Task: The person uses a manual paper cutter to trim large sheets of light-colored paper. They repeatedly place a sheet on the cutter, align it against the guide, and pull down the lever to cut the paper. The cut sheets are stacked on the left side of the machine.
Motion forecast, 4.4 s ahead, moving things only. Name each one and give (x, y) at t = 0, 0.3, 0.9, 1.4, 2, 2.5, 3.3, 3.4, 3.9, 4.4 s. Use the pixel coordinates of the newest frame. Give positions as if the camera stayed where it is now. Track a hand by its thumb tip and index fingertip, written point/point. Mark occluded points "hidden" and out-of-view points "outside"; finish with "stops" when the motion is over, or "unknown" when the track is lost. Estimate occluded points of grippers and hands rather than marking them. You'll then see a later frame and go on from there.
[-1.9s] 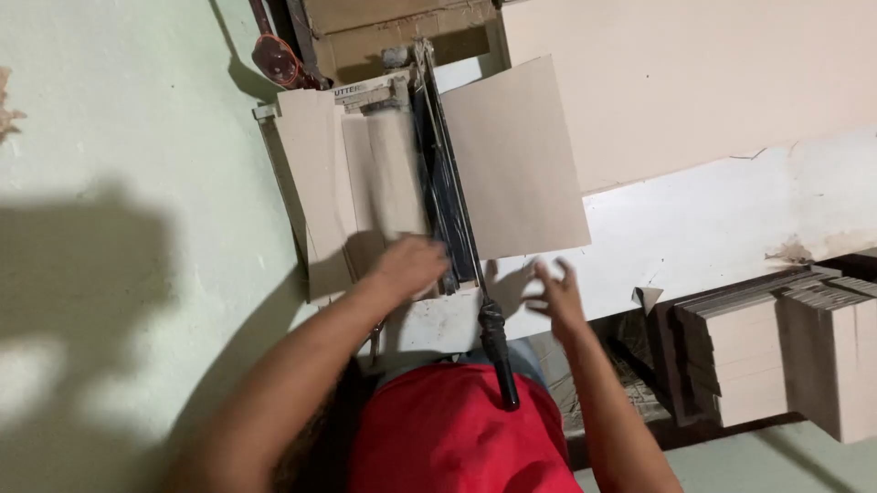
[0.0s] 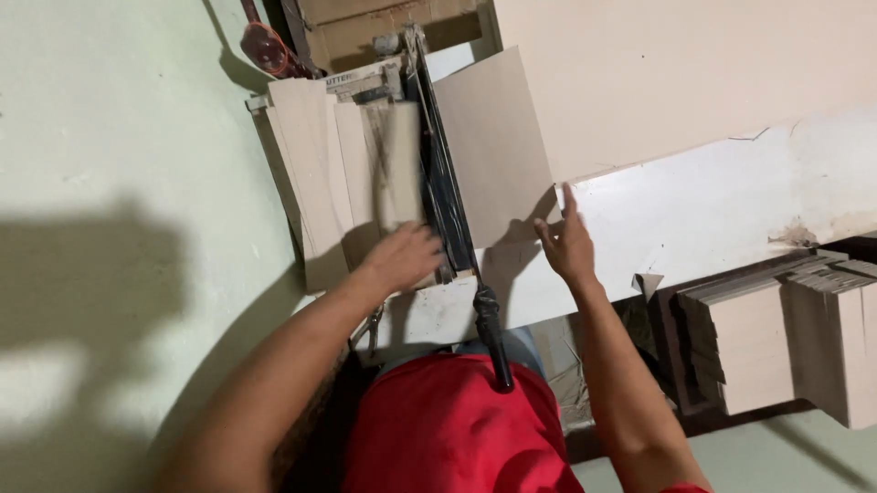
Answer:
paper cutter lever with black handle: (470, 246) (470, 246) (470, 246) (465, 228) (471, 248) (471, 248) (469, 242) (466, 240) (470, 248) (471, 248)
short beige paper sheet: (493, 148) (505, 168) (474, 163) (474, 164) (484, 172) (469, 185) (464, 171) (462, 172) (478, 170) (476, 167)
beige paper strip: (401, 171) (357, 182) (359, 181) (359, 181) hidden hidden hidden hidden hidden hidden
beige paper strip: hidden hidden hidden hidden (385, 180) (360, 177) (357, 179) (357, 179) (357, 179) hidden
beige paper strip: hidden hidden hidden hidden hidden hidden hidden hidden (440, 176) (316, 181)
left hand: (425, 259)/(418, 264) (348, 278)/(367, 242) (447, 235)/(428, 180) (445, 237)/(431, 174) (419, 264)/(421, 272) (404, 234)/(407, 205) (448, 233)/(431, 172) (442, 232)/(431, 172) (455, 231)/(455, 210) (347, 261)/(345, 264)
right hand: (545, 224)/(569, 188) (567, 234)/(573, 205) (532, 234)/(536, 208) (474, 306)/(482, 279) (515, 232)/(542, 211) (512, 241)/(515, 224) (467, 330)/(485, 285) (475, 322)/(486, 285) (482, 306)/(491, 275) (484, 230)/(512, 194)

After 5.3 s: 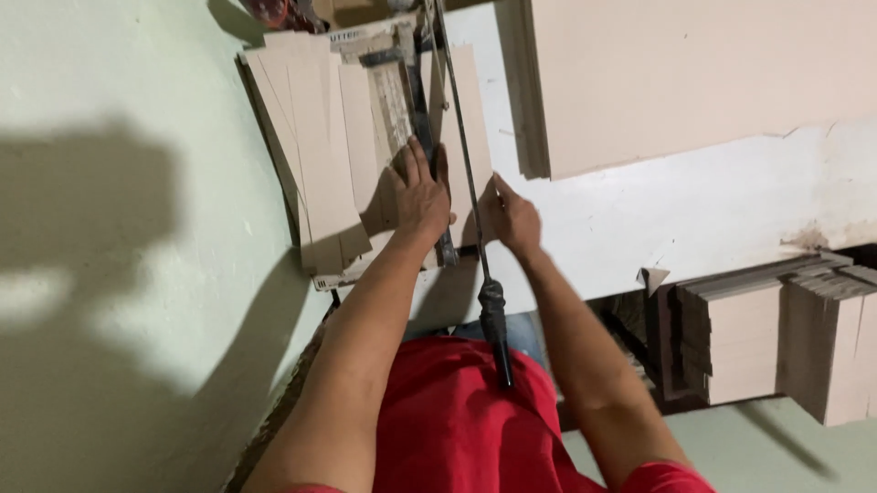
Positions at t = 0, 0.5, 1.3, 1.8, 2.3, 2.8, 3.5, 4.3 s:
paper cutter lever with black handle: (478, 233) (475, 228) (485, 237) (476, 236) (476, 236) (476, 236) (470, 215) (478, 248)
short beige paper sheet: (459, 145) (464, 150) (495, 143) (483, 141) (456, 169) (448, 136) (447, 141) hidden
beige paper strip: hidden hidden (456, 149) (324, 145) (322, 150) hidden hidden hidden
left hand: (452, 217)/(435, 153) (452, 220)/(439, 149) (458, 226)/(467, 196) (342, 237)/(350, 237) (361, 227)/(365, 223) (458, 202)/(445, 146) (449, 209)/(438, 141) (446, 234)/(442, 234)
right hand: (491, 200)/(495, 182) (470, 301)/(487, 278) (492, 280)/(499, 269) (485, 198)/(507, 178) (477, 213)/(482, 211) (477, 184)/(467, 182) (473, 300)/(484, 267) (471, 326)/(487, 278)

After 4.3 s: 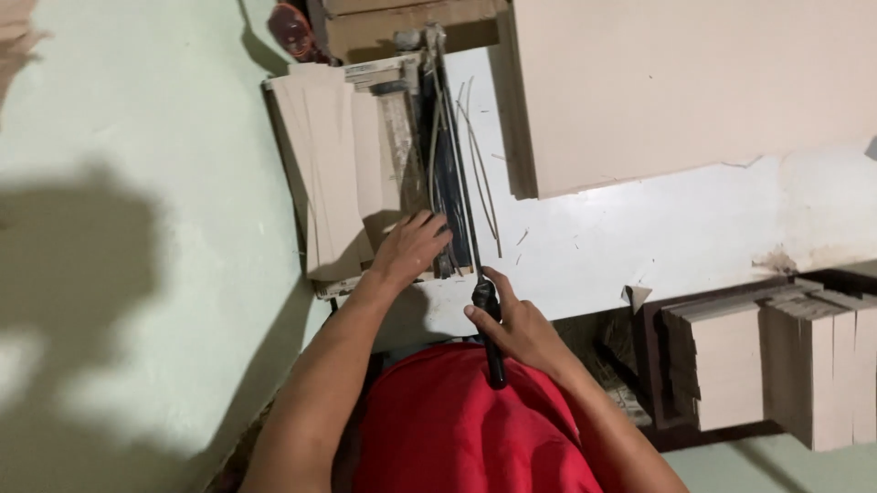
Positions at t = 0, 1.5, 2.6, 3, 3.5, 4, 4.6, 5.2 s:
paper cutter lever with black handle: (473, 244) (472, 205) stops
long beige paper sheet: (699, 85) (699, 85) (808, 57) (819, 41) (803, 43) (708, 61) (696, 142) (695, 173)
left hand: (444, 240)/(440, 239) (339, 172)/(299, 141) (578, 175)/(535, 165) (560, 169)/(531, 173) (551, 165)/(544, 162) (529, 197)/(524, 180) (411, 241)/(405, 236) (422, 244)/(415, 237)
right hand: (465, 312)/(481, 274) (522, 291)/(536, 268) (634, 157)/(640, 169) (637, 156)/(645, 163) (651, 178)/(658, 189) (650, 162)/(644, 177) (584, 254)/(596, 261) (537, 272)/(533, 281)

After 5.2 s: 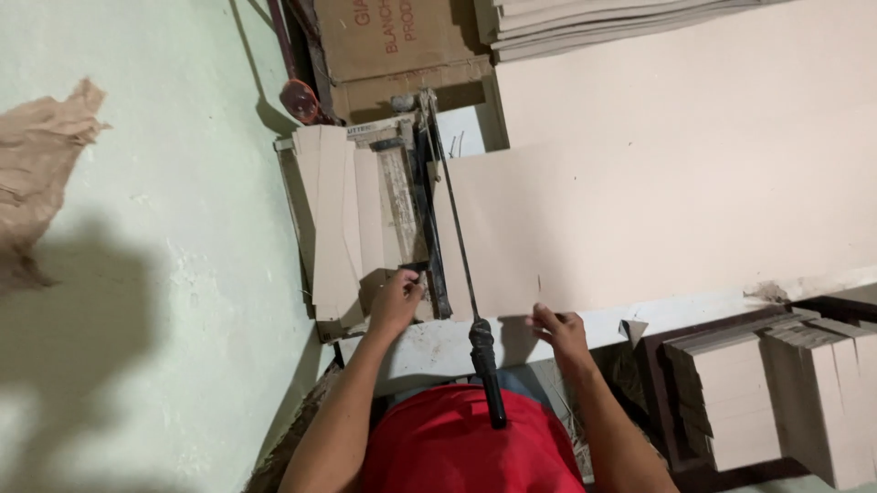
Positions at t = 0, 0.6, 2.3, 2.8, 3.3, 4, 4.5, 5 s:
long beige paper sheet: (671, 210) (641, 169) (607, 170) (645, 174) (619, 182) (606, 180) (631, 178) (648, 180)
beige paper strip: hidden hidden (438, 203) (378, 219) (373, 206) (373, 206) (373, 206) hidden
beige paper strip: hidden hidden hidden hidden hidden hidden (441, 207) (380, 220)
left hand: (424, 284)/(417, 278) (435, 244)/(420, 214) (441, 257)/(444, 207) (412, 294)/(412, 291) (439, 256)/(431, 214) (447, 269)/(434, 207) (464, 271)/(458, 242) (396, 290)/(402, 282)
right hand: (535, 307)/(532, 316) (529, 272)/(526, 277) (465, 358)/(488, 313) (559, 259)/(576, 271) (536, 275)/(530, 283) (462, 356)/(481, 311) (470, 354)/(494, 315) (581, 270)/(585, 283)

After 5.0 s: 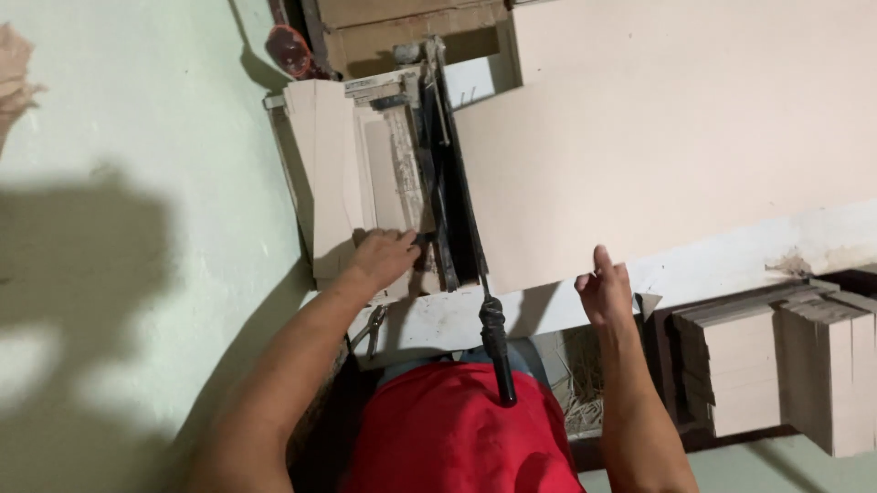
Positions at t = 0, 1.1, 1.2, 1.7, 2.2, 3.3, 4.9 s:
long beige paper sheet: (685, 153) (670, 146) (670, 146) (670, 146) (682, 138) (678, 189) (653, 146)
beige paper strip: hidden (450, 175) (446, 170) (452, 178) (381, 192) stops
left hand: (401, 267)/(408, 258) (455, 245)/(444, 180) (454, 246)/(445, 180) (475, 240)/(455, 188) (411, 265)/(411, 272) (412, 259)/(406, 262) (476, 231)/(440, 175)
right hand: (598, 249)/(602, 261) (478, 322)/(490, 287) (481, 323)/(492, 287) (478, 345)/(505, 292) (615, 221)/(618, 222) (610, 279)/(619, 294) (480, 346)/(510, 293)

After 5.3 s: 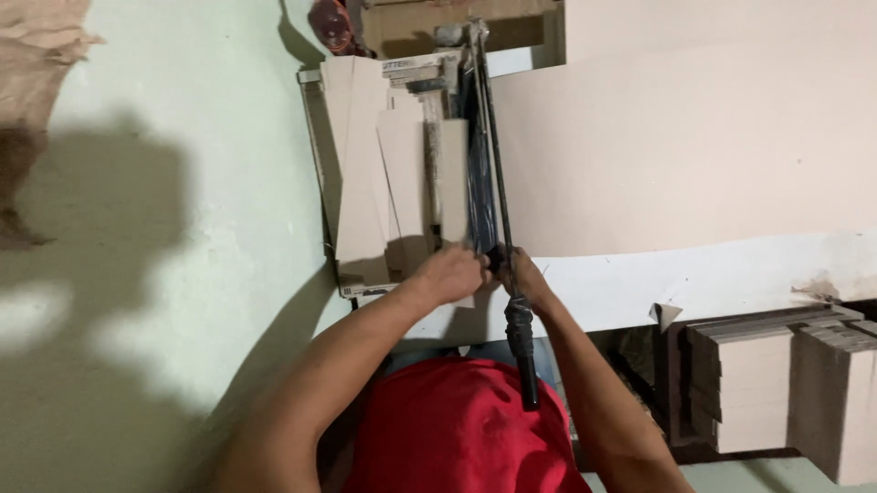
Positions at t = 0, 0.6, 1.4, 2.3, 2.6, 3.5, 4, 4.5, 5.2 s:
paper cutter lever with black handle: (507, 246) (507, 246) (507, 246) (503, 250) (497, 251) (497, 251) (493, 232) (499, 247) (499, 247)
long beige paper sheet: (699, 151) (720, 160) (686, 163) (729, 164) (729, 157) (687, 156) (702, 156) (702, 156) (677, 164)
beige paper strip: (455, 192) (401, 172) (401, 169) (401, 169) hidden hidden hidden hidden hidden
beige paper strip: hidden hidden hidden (480, 165) (458, 185) (403, 167) (403, 167) hidden hidden
beige paper strip: hidden hidden hidden hidden hidden hidden (476, 166) (453, 187) (402, 179)
left hand: (472, 264)/(462, 282) (429, 230)/(431, 215) (472, 234)/(464, 174) (490, 233)/(480, 198) (467, 262)/(460, 274) (472, 230)/(464, 170) (473, 229)/(468, 165) (475, 252)/(469, 262) (404, 234)/(420, 224)
right hand: (496, 269)/(492, 252) (624, 238)/(624, 253) (545, 275)/(548, 278) (501, 342)/(527, 292) (598, 258)/(607, 261) (549, 267)/(544, 278) (494, 324)/(507, 282) (593, 265)/(599, 269) (585, 253)/(578, 257)

